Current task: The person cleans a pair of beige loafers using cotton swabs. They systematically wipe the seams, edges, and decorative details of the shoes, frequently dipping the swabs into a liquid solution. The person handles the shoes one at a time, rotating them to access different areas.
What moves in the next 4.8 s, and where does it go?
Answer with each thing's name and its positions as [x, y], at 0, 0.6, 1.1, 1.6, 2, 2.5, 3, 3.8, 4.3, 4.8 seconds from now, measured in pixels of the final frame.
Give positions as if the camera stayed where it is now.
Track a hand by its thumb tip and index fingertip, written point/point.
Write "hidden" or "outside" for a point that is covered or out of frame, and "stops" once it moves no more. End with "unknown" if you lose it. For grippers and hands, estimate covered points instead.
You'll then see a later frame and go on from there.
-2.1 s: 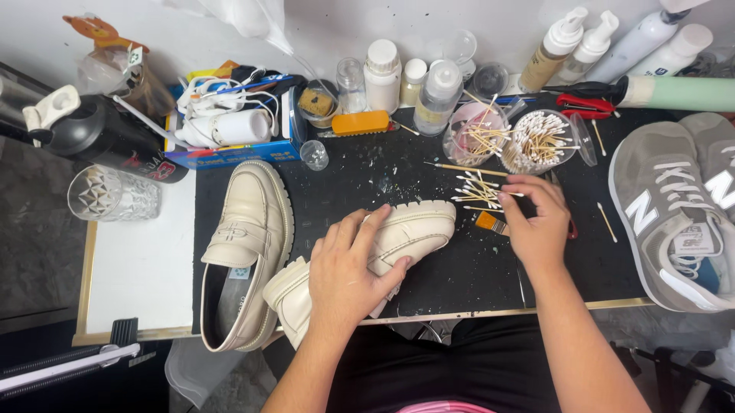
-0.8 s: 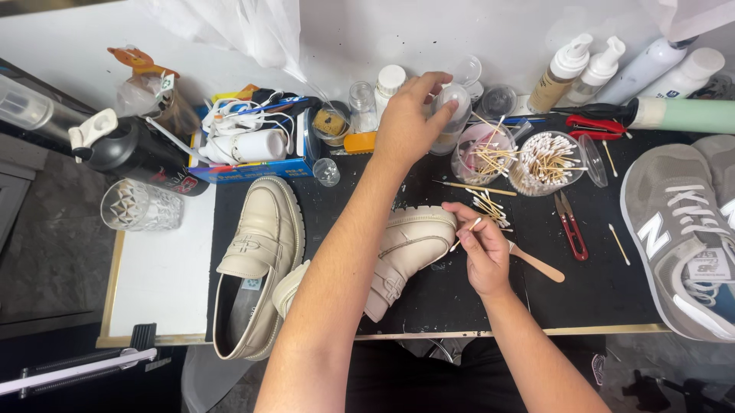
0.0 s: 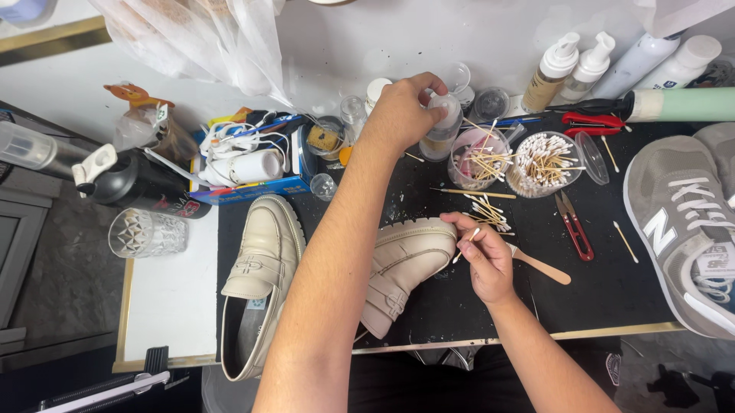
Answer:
beige loafer: [388, 272] [388, 272] [388, 272] [363, 296] [353, 283] [348, 277] [346, 285] [343, 290] [340, 291] [337, 289]
wooden cotton swab: [466, 245] [466, 243] [466, 243] [501, 153] [474, 102] [471, 103] [430, 261] [416, 273] stops
left hand: [445, 112]/[442, 91] [446, 110]/[444, 87] [367, 178]/[372, 187] [368, 245]/[360, 256] [355, 231]/[353, 236] [359, 227]/[354, 237] [393, 262]/[368, 230] [390, 263]/[371, 233] stops
right hand: [465, 244]/[463, 248] [465, 242]/[463, 247] [464, 242]/[462, 247] [493, 158]/[499, 163] [470, 102]/[470, 100] [467, 102]/[469, 102] [424, 264]/[435, 263] [410, 270]/[419, 274] stops

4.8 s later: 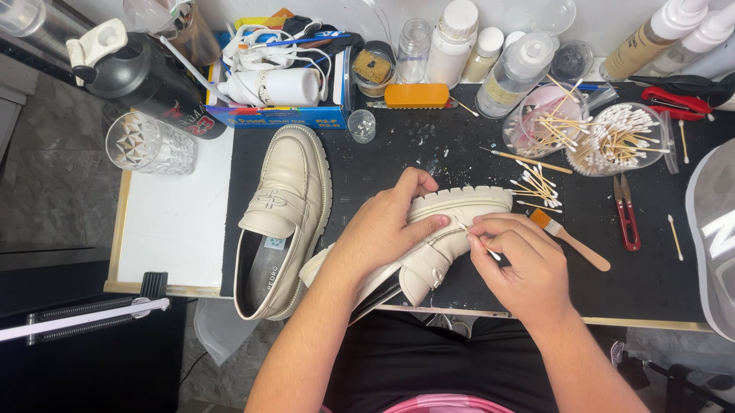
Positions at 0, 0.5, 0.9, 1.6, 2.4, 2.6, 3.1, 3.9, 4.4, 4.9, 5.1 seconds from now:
wooden cotton swab: [478, 237] [475, 231] [475, 231] [475, 229] [471, 219] [468, 214] [466, 216] [550, 213] [533, 232] [482, 251] [489, 246]
left hand: [448, 221]/[429, 186] [449, 219]/[431, 181] [449, 219]/[430, 182] [448, 222]/[430, 182] [447, 222]/[429, 181] [450, 223]/[430, 181] [449, 223]/[431, 184] [444, 213]/[432, 187] [440, 205]/[434, 193] [430, 196]/[430, 188] [430, 196]/[429, 187]
right hand: [471, 237]/[486, 246] [466, 225]/[484, 239] [467, 225]/[483, 237] [466, 225]/[483, 233] [468, 223]/[474, 217] [465, 219]/[470, 213] [466, 220]/[469, 218] [541, 211]/[555, 209] [528, 231]/[532, 228] [468, 254]/[477, 255] [474, 250]/[487, 255]

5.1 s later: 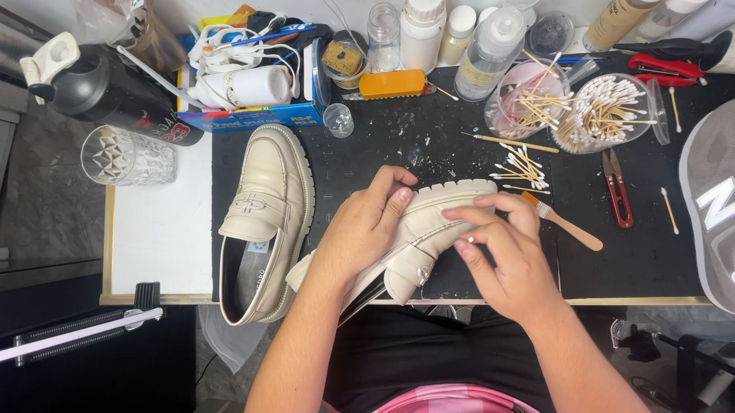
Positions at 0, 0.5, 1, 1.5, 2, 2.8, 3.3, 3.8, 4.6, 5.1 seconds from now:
beige loafer: [399, 239] [399, 238] [400, 238] [400, 238] [404, 237] [403, 235] [400, 237] [400, 239] [394, 243] [385, 249]
wooden cotton swab: [472, 239] [494, 246] [471, 247] [504, 220] [506, 211] [500, 223] [518, 200] [533, 179] [534, 29] [445, 223]
right hand: [456, 244]/[470, 248] [475, 248]/[484, 248] [460, 252]/[471, 250] [505, 224]/[511, 215] [503, 223]/[509, 208] [498, 226]/[501, 216] [516, 203]/[522, 198] [538, 185]/[543, 152] [542, 28]/[565, 24] [451, 224]/[463, 213]

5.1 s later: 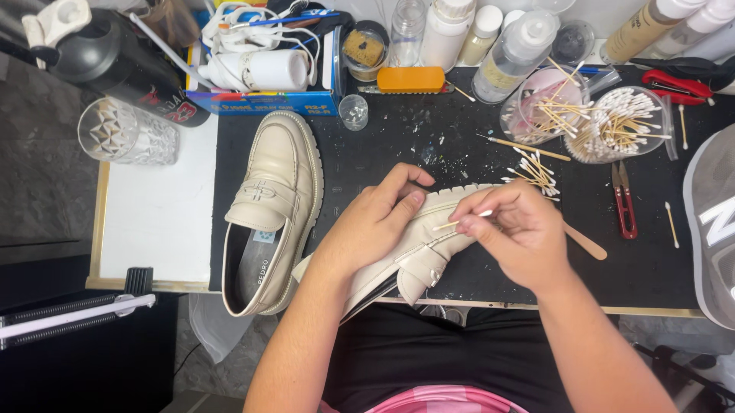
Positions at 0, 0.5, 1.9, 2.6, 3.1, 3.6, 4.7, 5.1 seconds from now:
wooden cotton swab: [463, 220] [451, 218] [445, 224] [448, 227] [443, 228] [435, 225] [487, 219] [478, 225]
left hand: [421, 197]/[428, 180] [408, 228]/[428, 178] [407, 218]/[430, 182] [409, 215]/[430, 182] [409, 216]/[429, 184] [410, 217]/[429, 183] [410, 218]/[431, 186] [427, 216]/[434, 188]
right hand: [469, 222]/[483, 211] [457, 220]/[471, 211] [441, 223]/[453, 213] [447, 227]/[459, 216] [438, 226]/[446, 221] [430, 227]/[437, 220] [484, 218]/[496, 212] [470, 227]/[474, 219]

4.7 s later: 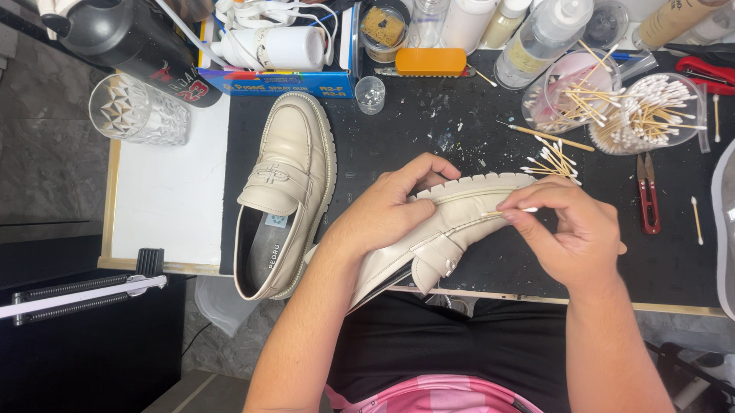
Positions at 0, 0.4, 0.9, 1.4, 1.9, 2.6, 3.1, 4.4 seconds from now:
beige loafer: [419, 232] [424, 233] [326, 289] [306, 289] [422, 219] [434, 223] [461, 229] [441, 231]
wooden cotton swab: [511, 211] [501, 217] [380, 251] [359, 257] [492, 202] [549, 198] [598, 185] [554, 201]
left hand: [429, 207]/[453, 174] [447, 206]/[456, 177] [332, 265]/[337, 235] [323, 264]/[328, 240] [447, 195]/[459, 176] [472, 183]/[488, 169] [458, 147]/[469, 167] [390, 272]/[387, 202]
right hand: [507, 210]/[522, 204] [492, 218]/[497, 211] [379, 255]/[379, 254] [358, 261]/[360, 258] [484, 205]/[484, 200] [536, 197]/[543, 193] [589, 180]/[598, 184] [546, 197]/[546, 200]

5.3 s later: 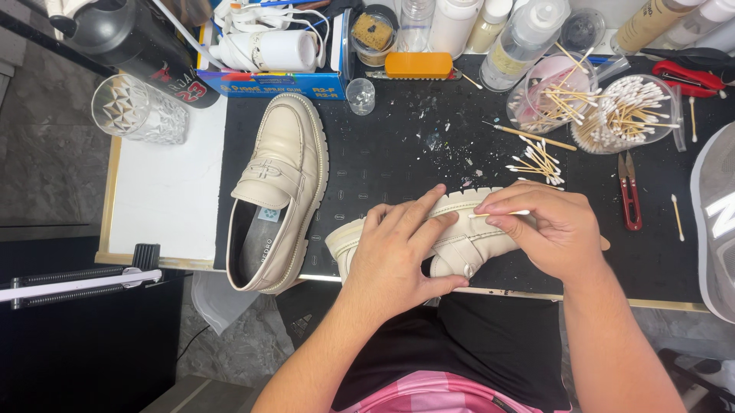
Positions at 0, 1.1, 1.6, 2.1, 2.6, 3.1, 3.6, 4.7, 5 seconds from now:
beige loafer: [431, 235] [431, 229] [436, 238] [420, 230] [412, 219] [411, 213] [407, 210] stops
wooden cotton swab: [500, 213] [495, 216] [498, 225] [565, 140] [574, 23] [569, 47] [438, 223] [424, 221] [430, 216]
left hand: [459, 286]/[452, 214] [447, 282]/[424, 213] [452, 284]/[423, 229] [397, 253]/[396, 244] [382, 240]/[376, 218] [391, 220]/[387, 190] [386, 212]/[389, 186] stops
right hand: [493, 217]/[490, 209] [486, 223]/[486, 215] [488, 226]/[508, 224] [576, 131]/[587, 131] [576, 34]/[578, 29] [565, 54]/[565, 56] [433, 223]/[434, 214] [428, 222]/[427, 214] [438, 220]/[436, 210]

